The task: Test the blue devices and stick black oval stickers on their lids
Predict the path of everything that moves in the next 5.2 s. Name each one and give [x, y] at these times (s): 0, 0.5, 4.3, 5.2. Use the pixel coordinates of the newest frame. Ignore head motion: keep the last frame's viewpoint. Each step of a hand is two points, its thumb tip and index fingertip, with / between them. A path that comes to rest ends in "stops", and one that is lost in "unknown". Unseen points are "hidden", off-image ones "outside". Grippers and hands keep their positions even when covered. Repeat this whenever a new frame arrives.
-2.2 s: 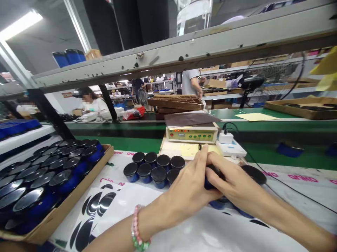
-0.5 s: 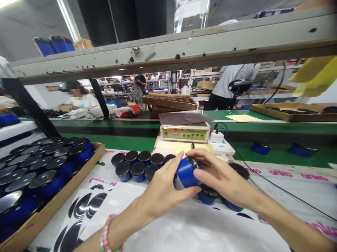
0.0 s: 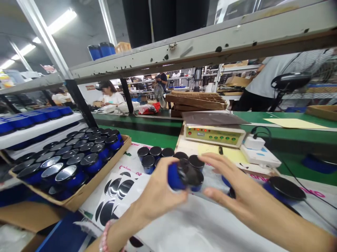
blue device with black lid: [182, 175] [138, 163] stops
blue device with black lid: [258, 204] [258, 204] [258, 204] [286, 205]
blue device with black lid: [305, 219] [305, 219] [305, 219] [318, 215]
left hand: [180, 183]/[174, 156] [145, 165]/[136, 151] outside/[232, 218] [283, 230]/[271, 192]
right hand: [211, 186]/[203, 162] [274, 194]/[262, 174] outside [304, 220]/[283, 201]

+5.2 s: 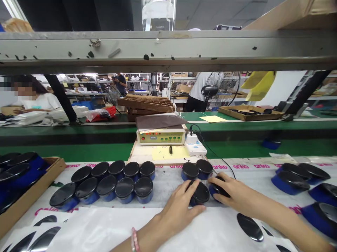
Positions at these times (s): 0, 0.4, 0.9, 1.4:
blue device with black lid: [204, 169] [204, 168] [205, 166] [164, 169]
right hand: [217, 193]/[207, 182] [201, 174]/[193, 161] [205, 167]/[198, 157] [159, 172]/[154, 167]

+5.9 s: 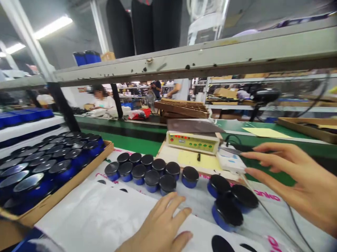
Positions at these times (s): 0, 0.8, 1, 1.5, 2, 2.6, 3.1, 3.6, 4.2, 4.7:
blue device with black lid: [227, 213] [240, 216] [230, 190] [229, 203] [206, 193] [196, 201] [197, 201] stops
black oval sticker: hidden [232, 154] [225, 138] [217, 147] [195, 156] [204, 195] [197, 199] stops
white sticker backing sheet: [126, 220] [129, 214] stops
left hand: [188, 237]/[192, 210] [258, 244]/[237, 195] [245, 215]/[225, 175] [208, 199]/[219, 185] [212, 224]/[200, 173] [200, 217]/[199, 190] [203, 215]/[201, 190] [203, 216]/[200, 189] [207, 219]/[201, 189] [196, 189]/[201, 191]

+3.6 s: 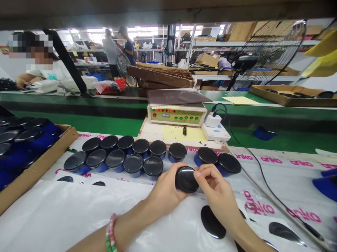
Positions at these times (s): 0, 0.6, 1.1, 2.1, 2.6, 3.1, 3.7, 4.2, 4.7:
blue device with black lid: [206, 157] [206, 157] [206, 157] [198, 158] [201, 161] [201, 161] [204, 171] [201, 187] [203, 188]
blue device with black lid: [186, 180] [186, 181] [188, 180] [183, 176] [165, 172] [178, 169] stops
black oval sticker: [187, 179] [187, 181] [189, 178] [183, 173] [181, 170] [179, 166] stops
black oval sticker: [213, 221] [213, 221] [213, 221] [213, 221] [213, 221] [225, 232] [226, 172] [216, 188] [210, 188]
left hand: [192, 192]/[189, 166] [197, 196]/[189, 166] [186, 169]/[190, 168] [182, 187]/[188, 166] [179, 192]/[185, 171] outside/[201, 211] [211, 183]/[208, 164] [214, 205]/[204, 173] [211, 206]/[204, 172]
right hand: [197, 172]/[200, 180] [197, 174]/[203, 185] [197, 172]/[213, 182] [190, 158]/[184, 155] [214, 194]/[206, 188] [230, 227]/[224, 234] [239, 167]/[233, 175] [230, 182]/[230, 192] [223, 182]/[225, 191]

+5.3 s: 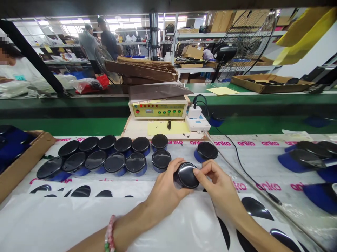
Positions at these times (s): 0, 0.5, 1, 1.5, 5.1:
blue device with black lid: [186, 176] [192, 173] [191, 167] [174, 145] [175, 148]
blue device with black lid: [206, 153] [206, 153] [209, 150] [220, 155] [207, 154]
black oval sticker: [189, 175] [193, 171] [191, 164] hidden [175, 144]
white sticker backing sheet: [97, 219] [97, 219] [97, 219] [97, 219] [131, 221]
left hand: [191, 191]/[184, 160] [176, 183]/[199, 169] [193, 176]/[199, 157] [182, 161]/[187, 145] [72, 227]/[41, 218]
right hand: [196, 168]/[204, 177] [207, 177]/[196, 161] [204, 155]/[199, 140] [232, 165]/[220, 139] unknown

